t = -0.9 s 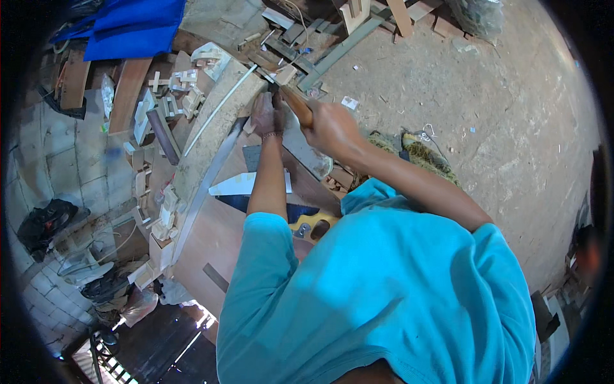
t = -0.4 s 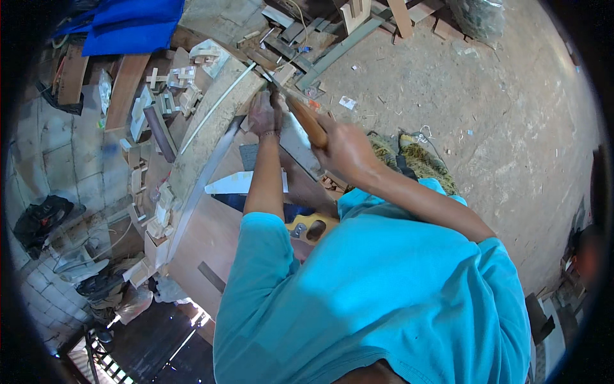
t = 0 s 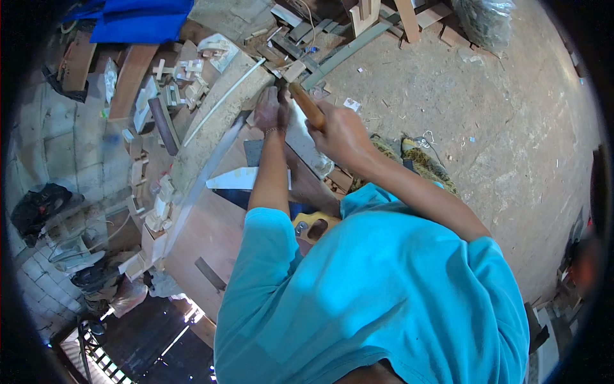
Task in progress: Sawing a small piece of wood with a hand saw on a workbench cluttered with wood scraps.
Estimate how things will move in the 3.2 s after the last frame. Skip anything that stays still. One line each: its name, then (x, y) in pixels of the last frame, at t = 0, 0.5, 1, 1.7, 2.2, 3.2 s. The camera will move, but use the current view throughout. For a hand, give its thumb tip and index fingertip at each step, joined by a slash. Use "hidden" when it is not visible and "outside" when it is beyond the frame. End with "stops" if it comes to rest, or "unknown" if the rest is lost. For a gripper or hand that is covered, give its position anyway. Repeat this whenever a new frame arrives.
hand saw with wooden handle: (295, 91) (331, 86) (323, 84) (362, 99) (447, 119) (431, 135)
small pale wood strip: (287, 77) (280, 85) (280, 90) (327, 93) (412, 146) (408, 134)
left hand: (283, 91)/(278, 93) (283, 88)/(280, 92) (285, 92)/(273, 89) (332, 102)/(318, 101) (418, 147)/(410, 150) (409, 136)/(403, 135)
right hand: (316, 125)/(323, 118) (343, 117)/(349, 115) (339, 117)/(344, 109) (375, 131)/(382, 129) (457, 147)/(460, 144) (439, 155)/(444, 155)

